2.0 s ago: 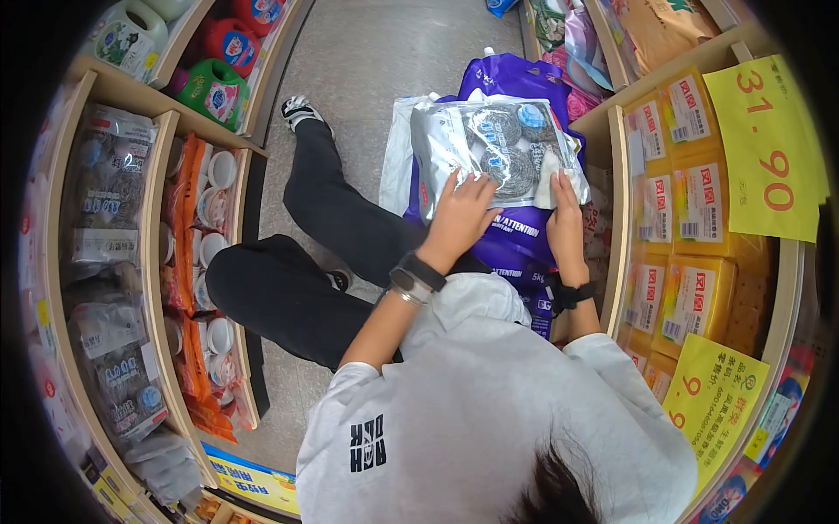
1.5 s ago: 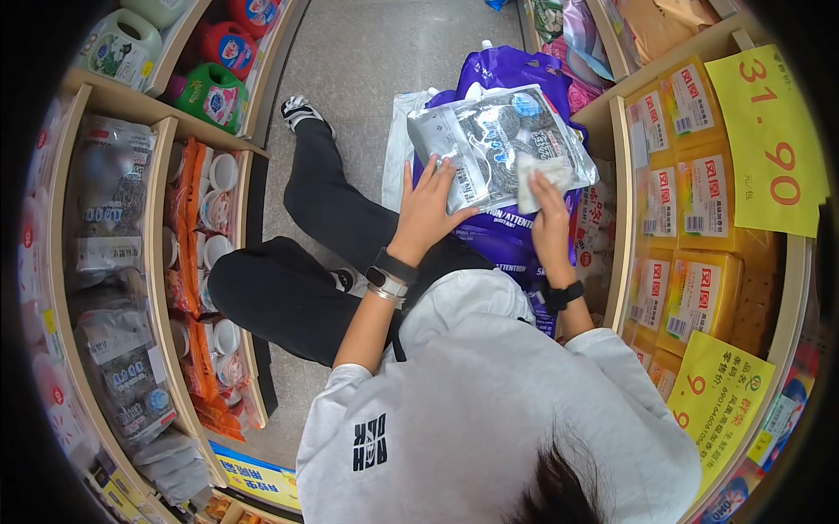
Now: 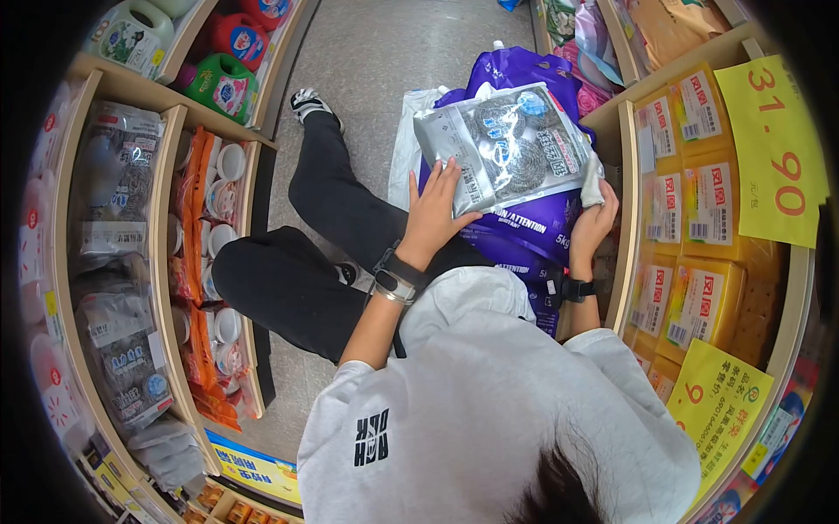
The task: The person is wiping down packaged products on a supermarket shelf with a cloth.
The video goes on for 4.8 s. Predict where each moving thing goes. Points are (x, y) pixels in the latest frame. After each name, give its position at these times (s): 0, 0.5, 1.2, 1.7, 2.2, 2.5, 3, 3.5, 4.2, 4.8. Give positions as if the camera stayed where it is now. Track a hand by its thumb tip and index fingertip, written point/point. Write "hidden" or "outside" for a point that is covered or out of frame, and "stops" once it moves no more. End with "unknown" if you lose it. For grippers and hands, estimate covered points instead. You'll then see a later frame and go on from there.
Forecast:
silver pack of steel scourers: (505, 147) (511, 143) (505, 148) (501, 148) (505, 145) (503, 148) (496, 145) (488, 133) (540, 107) (508, 159)
small white cloth: (593, 181) (582, 209) (518, 335) (488, 368) (450, 205) (475, 196) (465, 203) (454, 191) (603, 164) (578, 221)
left hand: (479, 215)/(458, 170) (479, 216)/(460, 168) (477, 216)/(457, 168) (476, 216)/(456, 169) (472, 211)/(465, 172) (469, 208)/(458, 169) (398, 171)/(396, 160) (422, 180)/(393, 166) (432, 178)/(431, 174) (441, 193)/(446, 194)
right hand: (598, 201)/(600, 180) (392, 359)/(377, 357) (424, 479)/(410, 482) (454, 420)/(431, 423) (454, 186)/(444, 171) (480, 213)/(464, 181) (471, 205)/(457, 188) (461, 187)/(450, 168) (626, 127)/(617, 122) (601, 194)/(595, 199)

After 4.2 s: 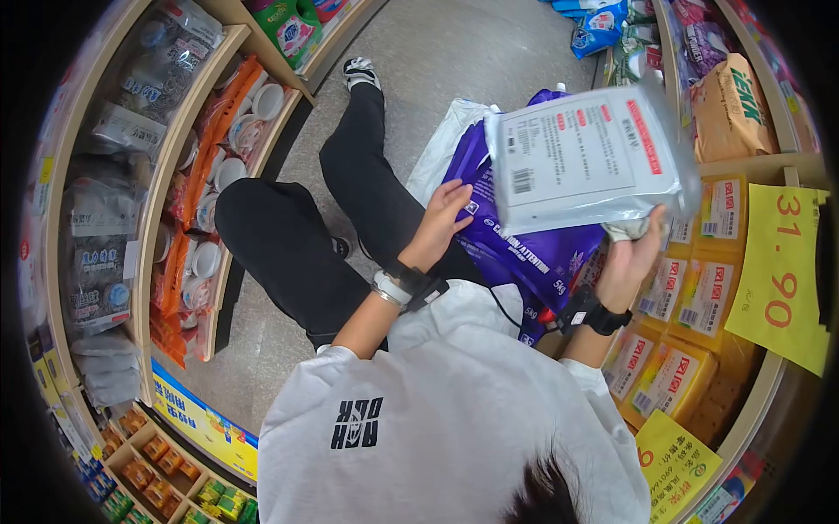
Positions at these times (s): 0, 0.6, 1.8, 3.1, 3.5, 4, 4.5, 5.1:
silver pack of steel scourers: (587, 160) (538, 196) (533, 195) (533, 196) (535, 192) (524, 192) (535, 192) (526, 191)
small white cloth: (624, 231) (581, 274) (598, 228) (555, 179) (515, 191) (576, 162) (478, 163) (589, 176)
left hand: (466, 188)/(463, 183) (466, 205)/(468, 207) (471, 218)/(472, 213) (474, 218)/(478, 216) stops
right hand: (657, 205)/(649, 198) (610, 256)/(602, 259) (605, 212)/(607, 202) (563, 180)/(563, 172) (527, 197)/(528, 188) (578, 160)/(579, 155) (488, 167)/(486, 159) (590, 164)/(593, 165)

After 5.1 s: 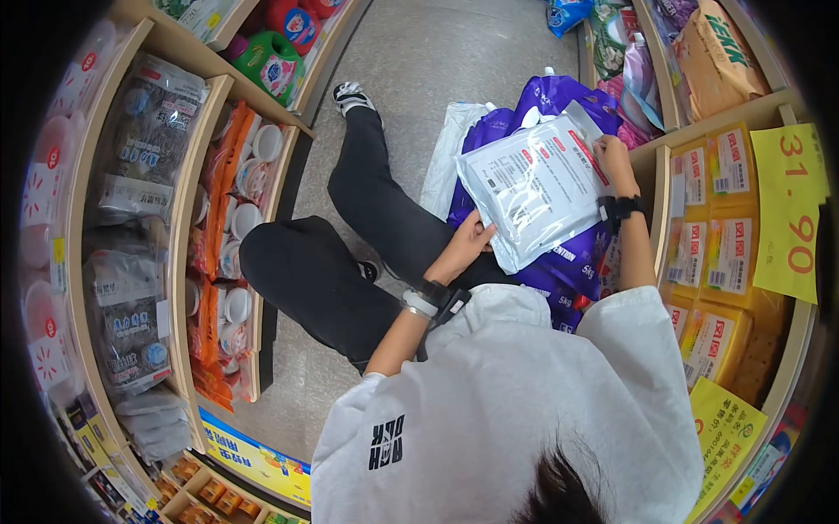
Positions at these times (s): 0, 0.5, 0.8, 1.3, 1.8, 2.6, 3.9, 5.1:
silver pack of steel scourers: (537, 183) (551, 187) (552, 184) (551, 182) (549, 182) (546, 185) (544, 182) (458, 197)
small white cloth: (595, 155) (595, 201) (486, 218) (460, 161) (488, 223) (594, 210) hidden (531, 195)
left hand: (496, 226)/(498, 212) (497, 226)/(499, 212) (494, 227)/(494, 210) (494, 224)/(496, 216) (496, 226)/(498, 214) (498, 227)/(499, 215) (511, 221)/(513, 207) (432, 239)/(438, 170)
right hand: (594, 143)/(597, 143) (601, 206)/(603, 199) (502, 222)/(501, 214) (464, 155)/(466, 151) (501, 225)/(499, 219) (603, 211)/(603, 200) (567, 233)/(579, 197) (524, 189)/(509, 171)

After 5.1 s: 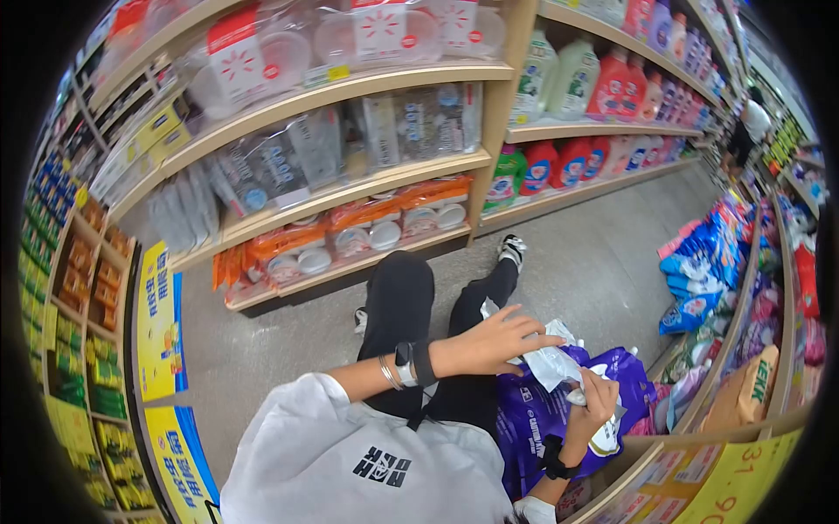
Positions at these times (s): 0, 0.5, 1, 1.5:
silver pack of steel scourers: (551, 362) (495, 313) (448, 276) (464, 144)
small white cloth: (581, 392) (585, 353) (505, 306) (532, 174)
left hand: (515, 370)/(562, 339) (471, 328)/(473, 284) (375, 315)/(342, 270) (396, 162)/(391, 130)
right hand: (579, 387)/(583, 371) (579, 317)/(601, 314) (517, 278)/(540, 250) (520, 166)/(531, 161)

